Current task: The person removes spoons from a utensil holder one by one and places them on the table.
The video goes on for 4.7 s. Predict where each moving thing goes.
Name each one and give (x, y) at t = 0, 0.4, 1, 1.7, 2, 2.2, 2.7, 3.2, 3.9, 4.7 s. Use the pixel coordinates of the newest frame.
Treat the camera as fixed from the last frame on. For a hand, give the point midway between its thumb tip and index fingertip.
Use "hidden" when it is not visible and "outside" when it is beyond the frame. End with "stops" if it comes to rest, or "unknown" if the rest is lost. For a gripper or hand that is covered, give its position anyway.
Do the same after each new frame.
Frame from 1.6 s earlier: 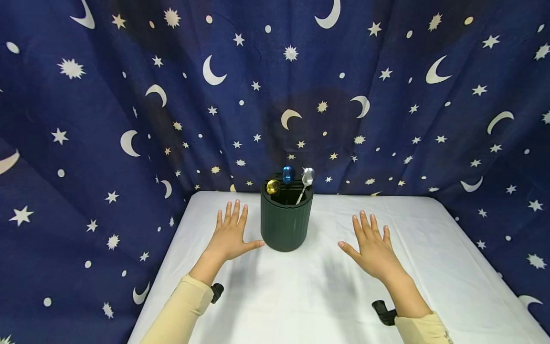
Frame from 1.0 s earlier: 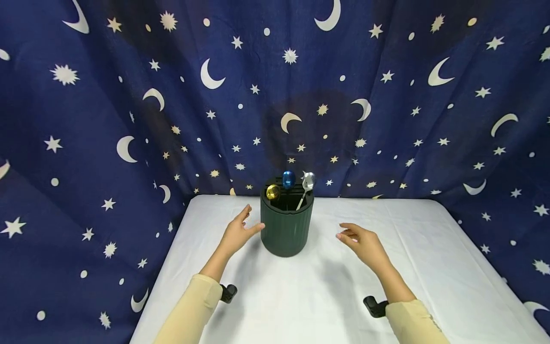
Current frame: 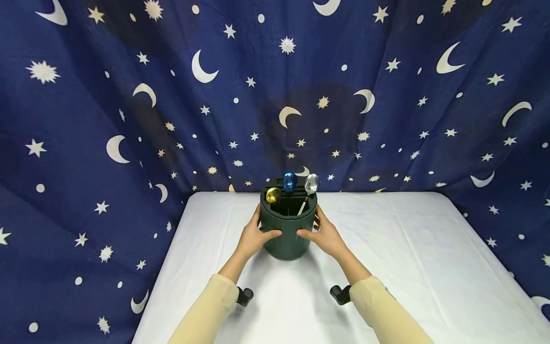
dark green utensil holder: (288, 222) (290, 232) (293, 245) stops
silver spoon with cream handle: (307, 198) (310, 211) (314, 226) (313, 226) (313, 226) (313, 226) (320, 219) (357, 198) (355, 247) (349, 273)
blue metallic spoon: (290, 189) (292, 202) (295, 216) stops
gold spoon with green handle: (274, 198) (275, 210) (278, 225) stops
left hand: (279, 216) (281, 229) (282, 245) unknown
right hand: (315, 216) (318, 228) (323, 246) (342, 209) (334, 212) (334, 214) (346, 200) (388, 176) (373, 223) (362, 249)

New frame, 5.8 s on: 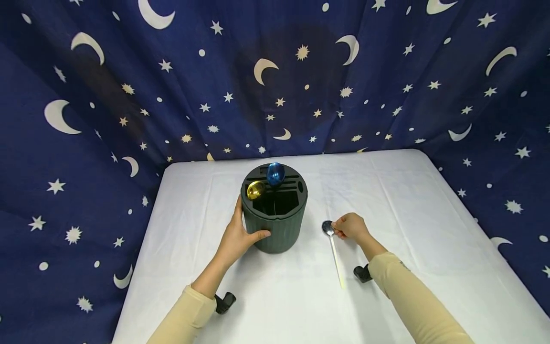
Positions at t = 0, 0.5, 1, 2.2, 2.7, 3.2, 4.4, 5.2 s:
blue metallic spoon: (275, 183) (275, 183) (275, 183) (274, 183) (278, 181) (298, 156) (366, 200) (363, 233)
right hand: (343, 228) (344, 216) (311, 166) (291, 177) (300, 154) (331, 124) (389, 173) (376, 206)

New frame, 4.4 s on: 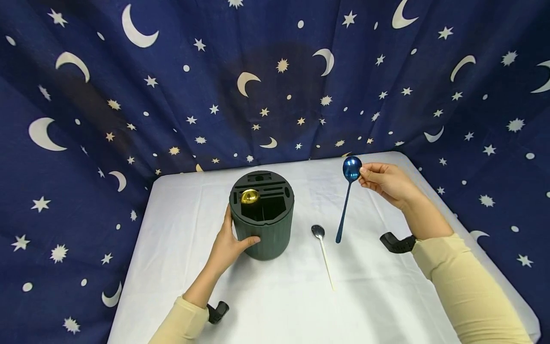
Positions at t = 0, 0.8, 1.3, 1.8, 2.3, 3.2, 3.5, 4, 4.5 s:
blue metallic spoon: (346, 200) (348, 233) (343, 242) (340, 248) (340, 249) (336, 252) stops
right hand: (367, 174) (360, 207) (352, 213) (346, 220) (347, 222) (350, 221) (353, 205) (343, 186) (323, 180)

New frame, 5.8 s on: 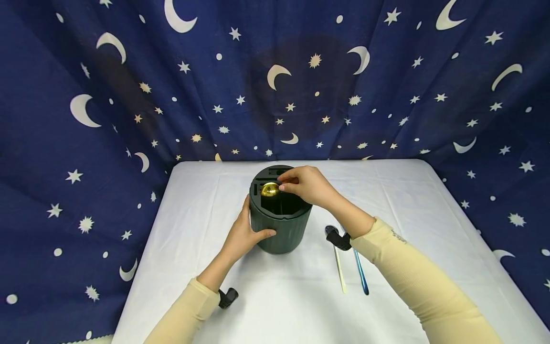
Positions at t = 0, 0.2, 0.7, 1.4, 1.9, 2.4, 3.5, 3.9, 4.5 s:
gold spoon with green handle: (271, 191) (271, 191) (271, 192) (272, 190) (279, 186) (304, 166) (385, 162) (390, 181) (388, 205)
right hand: (287, 184) (285, 185) (285, 189) (286, 188) (296, 172) (335, 140) (420, 140) (419, 156) (408, 182)

